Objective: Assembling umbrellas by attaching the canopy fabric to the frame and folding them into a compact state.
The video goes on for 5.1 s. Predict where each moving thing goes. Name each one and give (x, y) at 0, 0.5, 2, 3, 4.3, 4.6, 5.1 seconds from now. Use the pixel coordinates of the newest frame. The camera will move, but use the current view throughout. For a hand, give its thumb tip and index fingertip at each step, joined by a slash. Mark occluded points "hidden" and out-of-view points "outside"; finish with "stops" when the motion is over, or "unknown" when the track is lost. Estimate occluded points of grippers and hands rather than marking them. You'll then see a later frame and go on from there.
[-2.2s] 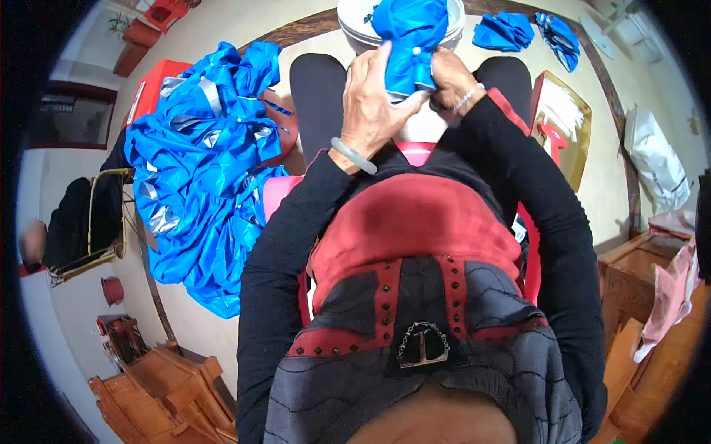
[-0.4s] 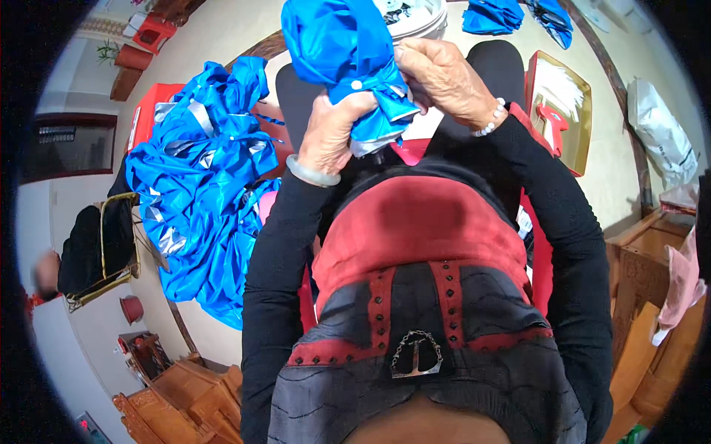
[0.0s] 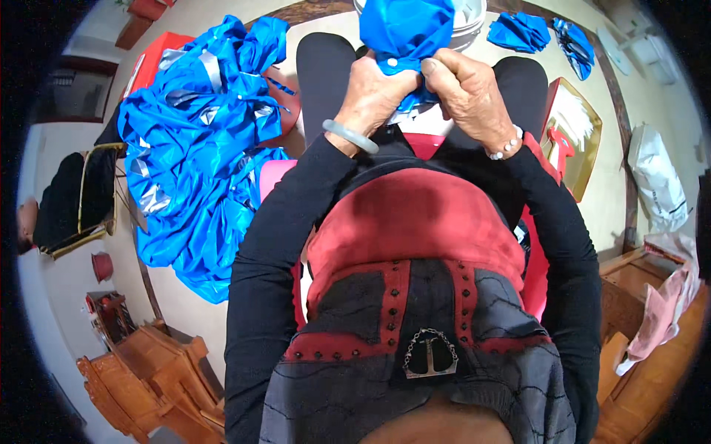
rolled blue umbrella with snap strap: (404, 47) (409, 55) (417, 55) (408, 64) (412, 60) (422, 66) (434, 94)
left hand: (418, 72)/(407, 59) (419, 76)/(424, 73) (424, 83)/(413, 70) (426, 89)/(430, 81) (425, 97)/(421, 93) (429, 109)/(408, 98) (438, 131)/(406, 114)
right hand: (426, 64)/(432, 86) (435, 55)/(436, 79) (423, 77)/(429, 73) (429, 65)/(430, 54) (423, 91)/(420, 80) (420, 96)/(416, 87) (430, 114)/(426, 109)

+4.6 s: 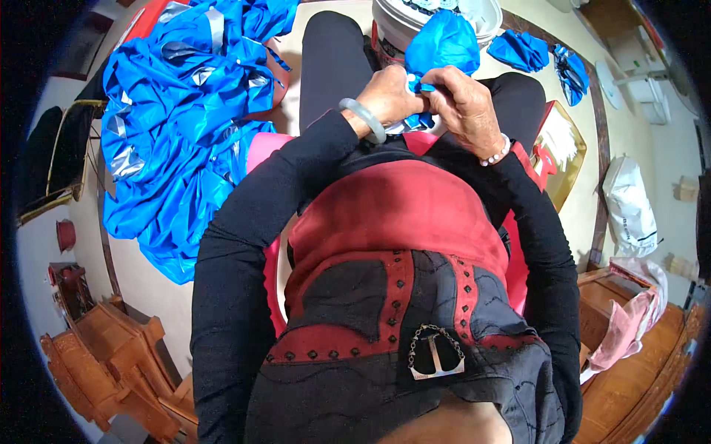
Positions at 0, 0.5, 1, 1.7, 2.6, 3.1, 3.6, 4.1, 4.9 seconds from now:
rolled blue umbrella with snap strap: (434, 64) (439, 93) (443, 99) (443, 85) (436, 71) (436, 72) (427, 76) (421, 65) (426, 49)
left hand: (431, 107)/(409, 93) (435, 130)/(405, 108) (432, 131)/(410, 114) (430, 118)/(415, 102) (432, 98)/(429, 98) (430, 101)/(423, 96) (421, 108)/(414, 98) (421, 90)/(424, 82) (425, 81)/(425, 69)
right hand: (430, 92)/(428, 82) (433, 111)/(430, 106) (432, 111)/(430, 105) (439, 101)/(438, 93) (440, 93)/(442, 82) (434, 94)/(441, 79) (426, 98)/(434, 84) (435, 86)/(441, 75) (454, 74)/(448, 85)

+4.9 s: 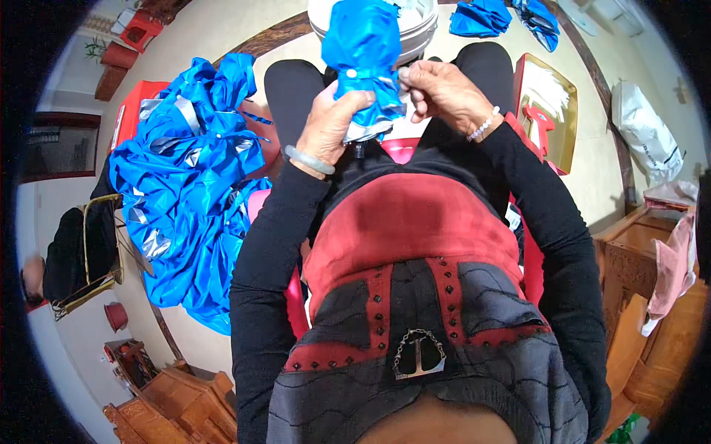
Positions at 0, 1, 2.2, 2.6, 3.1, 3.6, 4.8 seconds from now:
rolled blue umbrella with snap strap: (364, 64) (384, 76) (345, 63) (358, 67) (390, 84) (511, 11) (526, 34)
left hand: (373, 95)/(373, 82) (397, 97)/(399, 84) (350, 78)/(356, 71) (376, 89)/(376, 74) (398, 122)/(384, 103) (399, 118)/(393, 108) (399, 112)/(395, 107)
right hand: (400, 76)/(401, 88) (405, 70)/(405, 78) (409, 54)/(405, 61) (388, 77)/(387, 65) (377, 99)/(368, 92) outside (426, 115)/(424, 105)

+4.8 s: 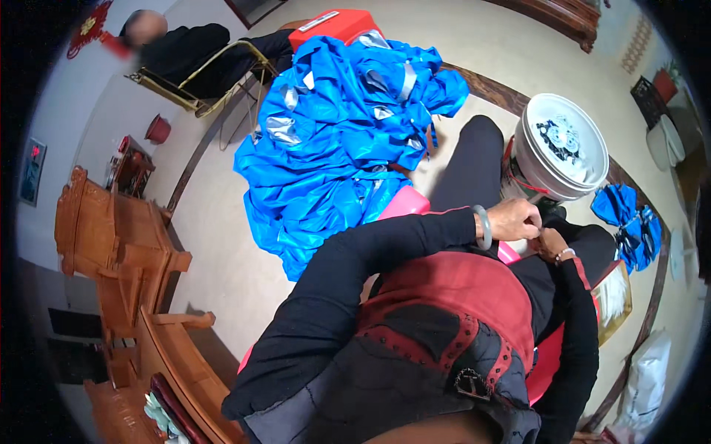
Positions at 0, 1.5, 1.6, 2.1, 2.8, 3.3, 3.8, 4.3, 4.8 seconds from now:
loose blue umbrella with silver lining: (330, 78) (329, 78) (329, 73) (311, 51) (544, 142) (547, 148) (565, 189) (542, 168) (532, 177)
left hand: (534, 232)/(533, 226) (352, 89)/(337, 92) (336, 77)/(327, 83) outside (543, 89)/(546, 74) (500, 155)/(510, 159) (517, 177)/(521, 151) (518, 151)/(520, 127) (513, 160)/(523, 146)
right hand: (532, 245)/(536, 238) (535, 246)/(539, 243) (537, 246)/(540, 243) (539, 243)/(541, 240) (553, 175)/(525, 156) (559, 180)/(547, 169) (550, 201)/(550, 186) (588, 195)/(586, 191) (562, 182)/(564, 178)

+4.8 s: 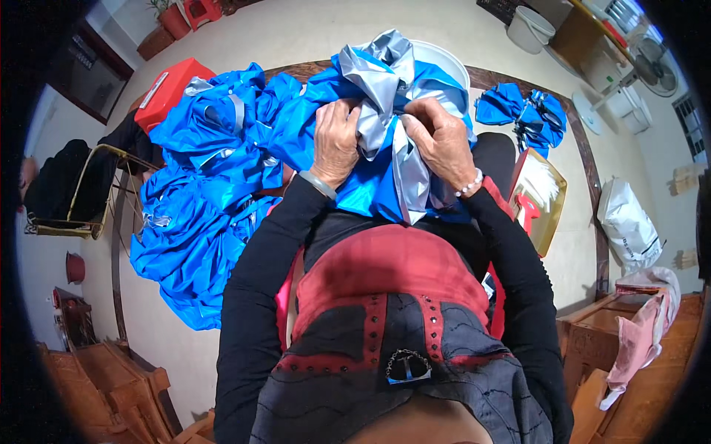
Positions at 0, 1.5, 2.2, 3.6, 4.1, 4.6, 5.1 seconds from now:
loose blue umbrella with silver lining: (375, 131) (298, 100) (448, 33) (513, 42) (490, 33) (484, 26) (507, 43)
left hand: (355, 125)/(357, 107) (287, 81)/(293, 65) (419, 155)/(437, 171) (428, 155)/(445, 157) (429, 159)/(453, 175) (429, 158)/(454, 178) (436, 169)/(454, 187)
right hand: (409, 117)/(411, 111) (493, 155)/(497, 154) (457, 59)/(445, 59) (488, 64)/(477, 65) (477, 58)/(470, 60) (485, 53)/(475, 54) (485, 43)/(479, 47)

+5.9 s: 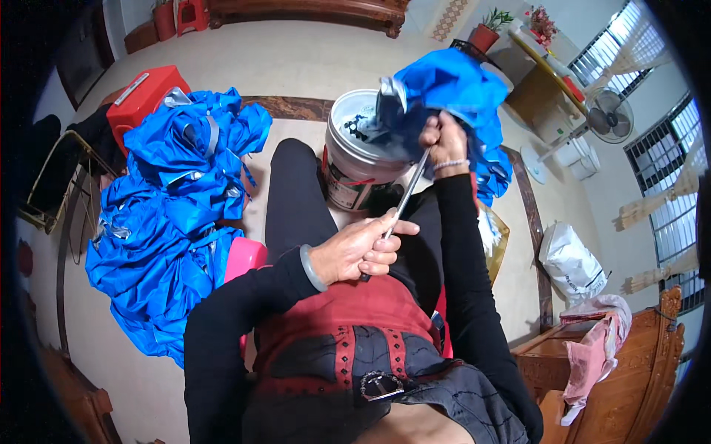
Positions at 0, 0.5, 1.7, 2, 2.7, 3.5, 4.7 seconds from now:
loose blue umbrella with silver lining: (444, 105) (458, 92) (443, 100) (452, 85) (477, 97) (475, 24) (526, 51)
left hand: (394, 208)/(412, 230) (404, 223)/(418, 250) (409, 244)/(411, 258) (390, 207)/(408, 224) (386, 203)/(404, 223) (389, 211)/(410, 229) (388, 227)/(409, 245)
right hand: (444, 110)/(438, 117) (446, 96)/(442, 107) (449, 103)/(439, 105) (458, 93)/(444, 92) (433, 101)/(421, 103) (459, 32)/(448, 37) (506, 60)/(497, 57)

